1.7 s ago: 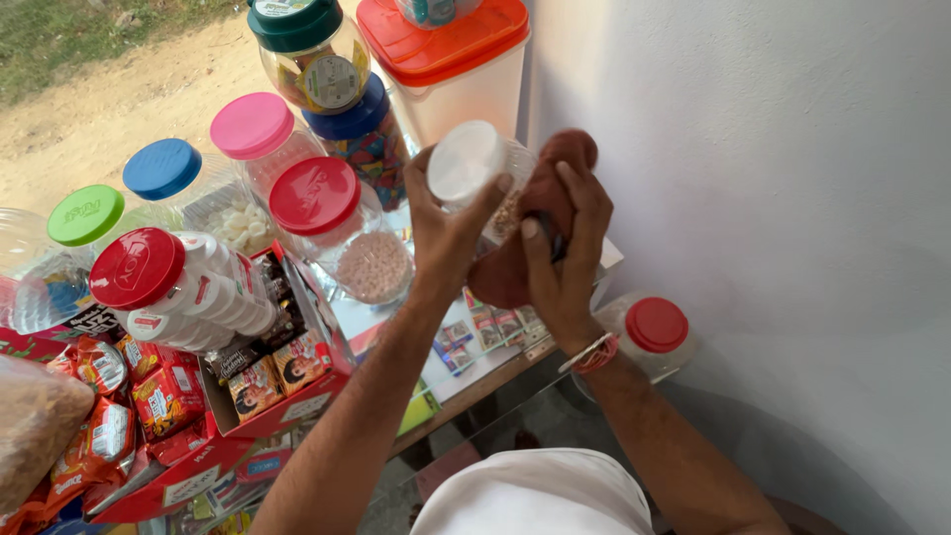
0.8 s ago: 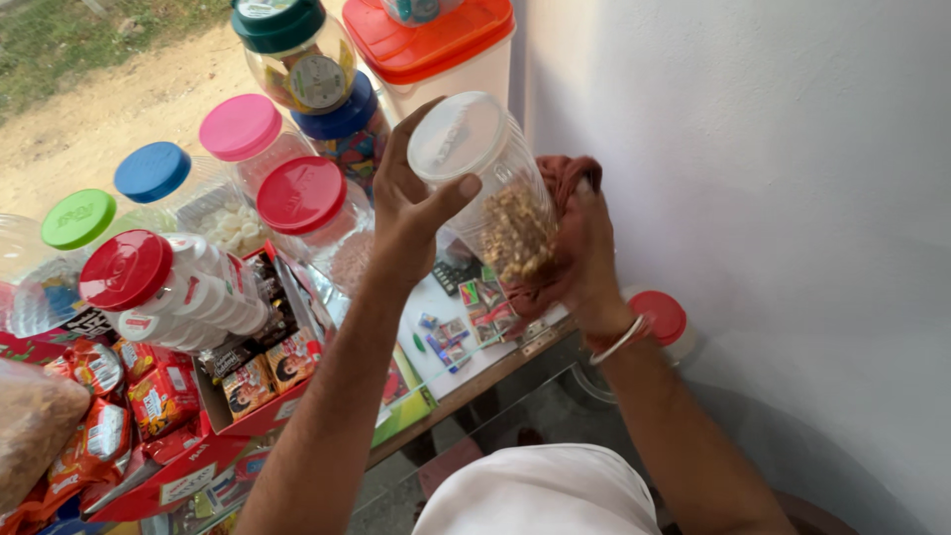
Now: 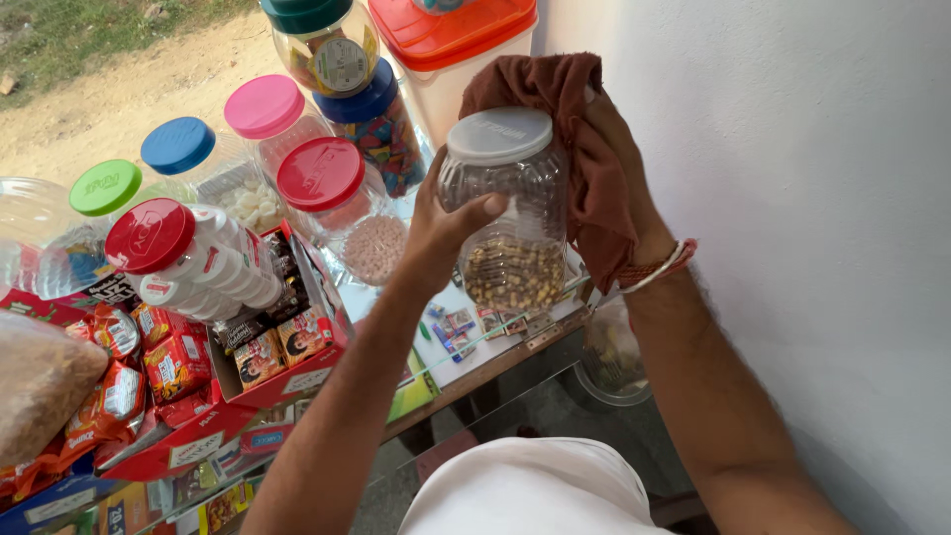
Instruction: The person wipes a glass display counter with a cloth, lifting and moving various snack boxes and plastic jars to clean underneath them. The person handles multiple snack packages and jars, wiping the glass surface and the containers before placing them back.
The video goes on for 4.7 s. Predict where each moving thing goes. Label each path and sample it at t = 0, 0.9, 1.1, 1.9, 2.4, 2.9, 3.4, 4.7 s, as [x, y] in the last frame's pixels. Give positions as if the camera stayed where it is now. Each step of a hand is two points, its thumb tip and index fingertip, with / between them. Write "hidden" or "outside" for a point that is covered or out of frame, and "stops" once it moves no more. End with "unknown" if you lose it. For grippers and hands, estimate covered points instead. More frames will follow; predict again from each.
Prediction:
clear jar of nuts with white lid: [507, 211] [281, 107] [270, 115] [261, 137] stops
reddish-brown cloth: [580, 156] [510, 271] [516, 274] [533, 256] [473, 269] [466, 234] [542, 217] [527, 317]
red-lidded jar of pale pink candies: [349, 211] [349, 211] [349, 211] [367, 237] [354, 238] [359, 237] [352, 230] [352, 230]
left hand: [498, 207]/[474, 140] [301, 74]/[163, 44] [277, 88]/[158, 54] [379, 200]/[262, 187] [363, 209]/[265, 184] [364, 213]/[268, 195] [463, 267]/[429, 238] [485, 272]/[470, 252]
right hand: [553, 135]/[552, 95] [507, 243]/[489, 206] [518, 235]/[506, 214] [512, 277]/[497, 245] [452, 295]/[431, 270] [444, 262]/[425, 229] [503, 223]/[507, 192] [494, 329]/[505, 298]

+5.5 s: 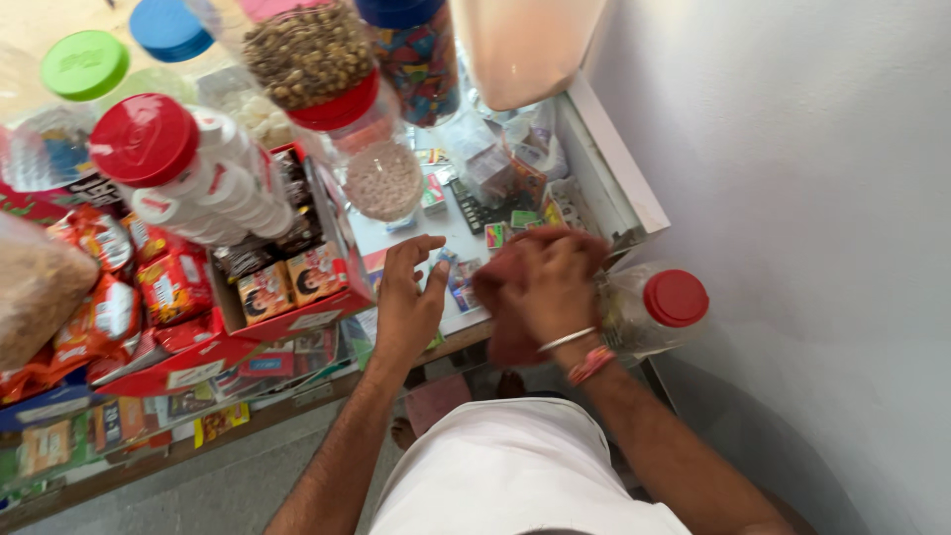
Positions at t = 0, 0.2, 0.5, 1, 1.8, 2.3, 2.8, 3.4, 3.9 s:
clear jar of nuts with white lid: [290, 37] [290, 37] [290, 37] [290, 37] [290, 37] hidden hidden [657, 158] [643, 175]
reddish-brown cloth: [532, 290] [475, 327] [459, 329] [440, 276] [436, 294] stops
red-lidded jar of pale pink candies: [364, 152] [364, 152] [364, 152] [364, 152] [364, 152] [364, 152] [365, 139] [561, 103] [605, 98]
left hand: [444, 268]/[439, 245] [444, 292]/[439, 270] [461, 332]/[420, 259] [413, 300]/[408, 257] outside [279, 139]/[118, 12] [380, 127]/[308, 10] [595, 92]/outside [646, 78]/outside
right hand: [509, 290]/[526, 245] [420, 338]/[417, 303] [417, 292]/[415, 252] [298, 132]/outside outside unknown

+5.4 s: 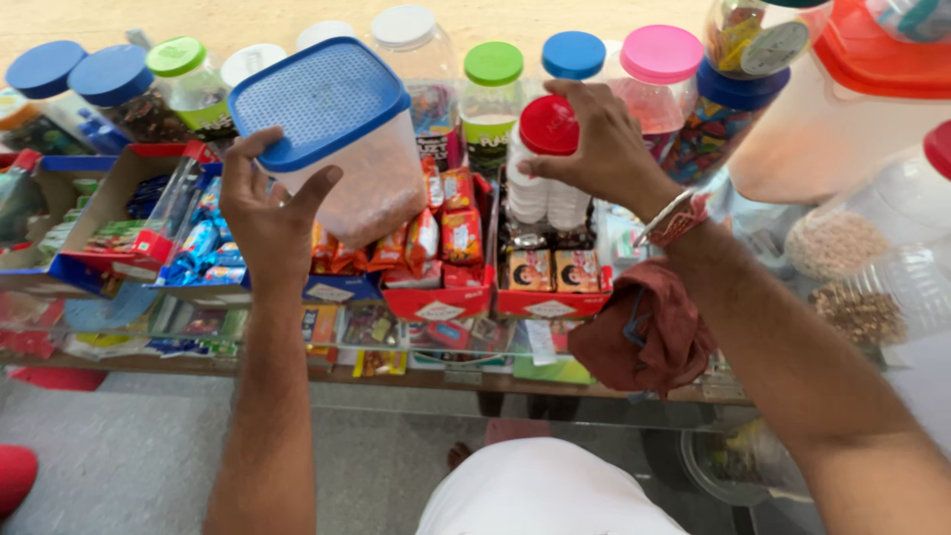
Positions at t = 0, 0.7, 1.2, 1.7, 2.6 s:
translucent snack container with blue lid: [339, 146] [351, 137] [447, 63] [777, 131] [717, 203]
left hand: [340, 171]/[282, 135] [343, 156]/[290, 147] [359, 32]/outside [720, 29]/outside [664, 170]/[666, 124]
right hand: [524, 171]/[558, 77] [528, 155]/[570, 77] outside outside [750, 201]/[817, 160]

